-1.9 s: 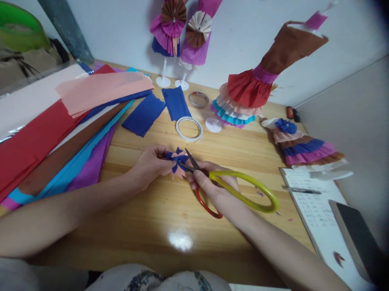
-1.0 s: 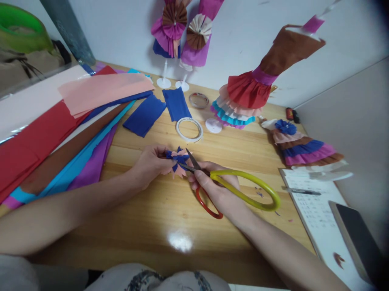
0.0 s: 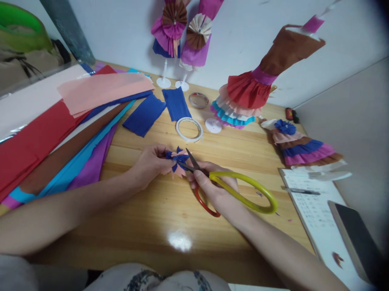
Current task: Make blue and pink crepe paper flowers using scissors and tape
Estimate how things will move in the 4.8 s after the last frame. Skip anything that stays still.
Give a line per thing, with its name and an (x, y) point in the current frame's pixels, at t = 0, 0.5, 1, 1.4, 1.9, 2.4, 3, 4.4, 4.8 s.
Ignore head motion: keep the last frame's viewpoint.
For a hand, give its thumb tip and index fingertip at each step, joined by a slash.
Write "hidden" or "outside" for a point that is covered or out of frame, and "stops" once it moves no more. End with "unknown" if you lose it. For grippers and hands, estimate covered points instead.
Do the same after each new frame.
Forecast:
scissors with yellow and red handles: (211, 175) (210, 177) (211, 176) (210, 177) (209, 175) (213, 178) (212, 179) (209, 202) (214, 183)
blue and pink crepe paper flower: (178, 161) (179, 162) (178, 161) (178, 162) (178, 162) (181, 157) (181, 151) (179, 160) (180, 159)
left hand: (185, 162)/(177, 163) (184, 166)/(179, 165) (185, 162)/(176, 164) (186, 164)/(177, 166) (182, 168)/(177, 168) (181, 159)/(181, 162) (184, 154)/(181, 152) (178, 160)/(179, 159) (179, 161)/(179, 159)
right hand: (192, 169)/(185, 171) (191, 170)/(183, 167) (192, 169)/(185, 169) (191, 171)/(182, 169) (189, 168)/(184, 167) (194, 170)/(184, 164) (194, 169)/(185, 161) (192, 185)/(183, 169) (194, 171)/(183, 165)

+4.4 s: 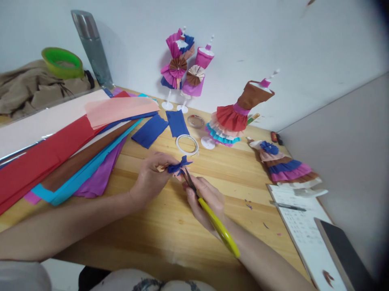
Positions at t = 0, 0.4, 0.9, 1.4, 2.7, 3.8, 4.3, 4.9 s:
scissors with yellow and red handles: (201, 201) (207, 187) (198, 181) (201, 179) (214, 168) (210, 165) (206, 162) (190, 173)
blue and pink crepe paper flower: (179, 167) (179, 166) (176, 182) (177, 174) (189, 146) (184, 147) (183, 149) (180, 141)
left hand: (178, 167)/(179, 166) (179, 169)/(179, 167) (180, 182)/(180, 184) (179, 175)/(179, 161) (178, 148)/(190, 137) (178, 151)/(187, 141) (182, 148)/(183, 140) (183, 141)/(179, 138)
right hand: (189, 189)/(182, 173) (191, 177)/(182, 173) (184, 181)/(184, 190) (186, 176)/(183, 182) (204, 156)/(197, 152) (197, 154)/(192, 152) (192, 155)/(186, 155) (197, 167)/(186, 155)

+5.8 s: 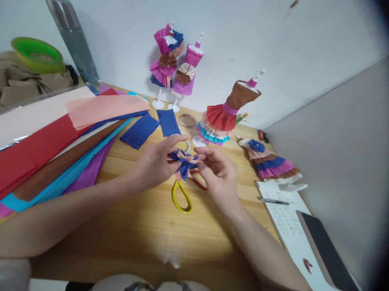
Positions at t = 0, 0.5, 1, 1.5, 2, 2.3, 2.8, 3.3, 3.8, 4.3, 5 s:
blue and pink crepe paper flower: (185, 162) (184, 164) (187, 164) (200, 173) (197, 191) (194, 189) (191, 168) (188, 166) (188, 164) (187, 164) (196, 174)
left hand: (181, 160)/(190, 141) (177, 162)/(189, 147) (177, 163)/(195, 143) (188, 165)/(200, 151) (193, 188)/(192, 188) (189, 191)/(191, 188) (191, 167)/(183, 170) (192, 154)/(187, 165) (191, 172)/(190, 164) (186, 167)/(183, 158) (191, 170)/(191, 172)
right hand: (194, 162)/(191, 151) (181, 170)/(188, 141) (191, 166)/(197, 140) (204, 180)/(215, 172) (202, 202)/(204, 213) (198, 199)/(192, 205) (199, 166)/(194, 165) (191, 162)/(193, 163) (189, 164)/(193, 166) (181, 167)/(186, 158) (194, 173)/(192, 173)

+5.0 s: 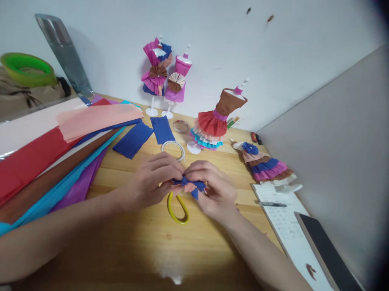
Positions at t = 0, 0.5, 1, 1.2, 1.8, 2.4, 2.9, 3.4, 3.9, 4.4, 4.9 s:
blue and pink crepe paper flower: (188, 185) (183, 174) (178, 172) (177, 172) (179, 172) (149, 185) (145, 189) (151, 191) (151, 190) (150, 188) (151, 183)
left hand: (183, 181)/(183, 183) (185, 181)/(184, 176) (186, 178)/(184, 178) (183, 176)/(182, 175) (181, 176)/(178, 175) (146, 184)/(152, 188) (143, 185)/(149, 183) (150, 189)/(155, 187) (150, 189)/(154, 193) (145, 179)/(152, 176) (151, 189)/(151, 184)
right hand: (186, 183)/(184, 184) (182, 179)/(184, 178) (179, 177)/(182, 175) (184, 175)/(182, 177) (179, 176)/(183, 177) (177, 174)/(179, 178) (159, 194)/(152, 190) (161, 191)/(160, 194) (160, 191)/(159, 186) (161, 192)/(153, 191) (157, 184)/(154, 188)

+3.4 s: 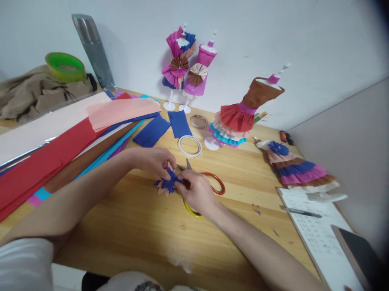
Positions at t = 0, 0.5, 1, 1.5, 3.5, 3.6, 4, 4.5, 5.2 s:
blue and pink crepe paper flower: (167, 181) (167, 180) (166, 178) (166, 173) (178, 170) (178, 172) (177, 172) (186, 162) (169, 176)
left hand: (167, 179)/(172, 178) (168, 179)/(171, 184) (161, 169)/(169, 167) (168, 179)/(167, 175) (185, 168)/(181, 173) unknown
right hand: (177, 183)/(176, 185) (176, 182)/(176, 177) (177, 183)/(169, 181) (174, 175)/(170, 179) (180, 168)/(185, 174) (180, 168)/(186, 175) (180, 167)/(183, 175) (187, 162)/(190, 165) (175, 178)/(175, 186)

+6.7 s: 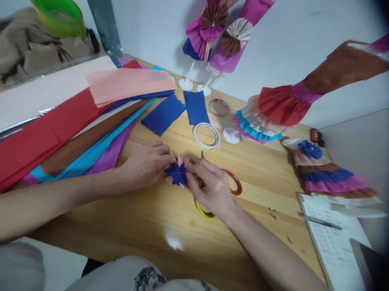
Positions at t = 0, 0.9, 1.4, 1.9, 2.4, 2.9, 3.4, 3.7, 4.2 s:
scissors with yellow and red handles: (230, 179) (230, 179) (230, 179) (230, 179) (230, 179) (230, 179) (215, 175) (230, 174) (317, 177)
white tape roll: (206, 136) (211, 134) (225, 142) (226, 143) (223, 106) (220, 105) (215, 104) (214, 103) (220, 103)
left hand: (168, 163)/(171, 167) (199, 136)/(200, 141) (219, 148)/(218, 142) (223, 139)/(217, 142) (218, 99)/(202, 103) (206, 103)/(201, 106) (205, 101)/(201, 104) (203, 101)/(199, 103) (209, 108)/(202, 110)
right hand: (190, 172)/(187, 179) (232, 154)/(226, 153) (241, 142)/(237, 138) (250, 142)/(243, 137) (260, 133)/(251, 133) (217, 166)/(223, 169) (223, 168)/(213, 163) (232, 161)/(223, 160) (281, 189)/(241, 149)

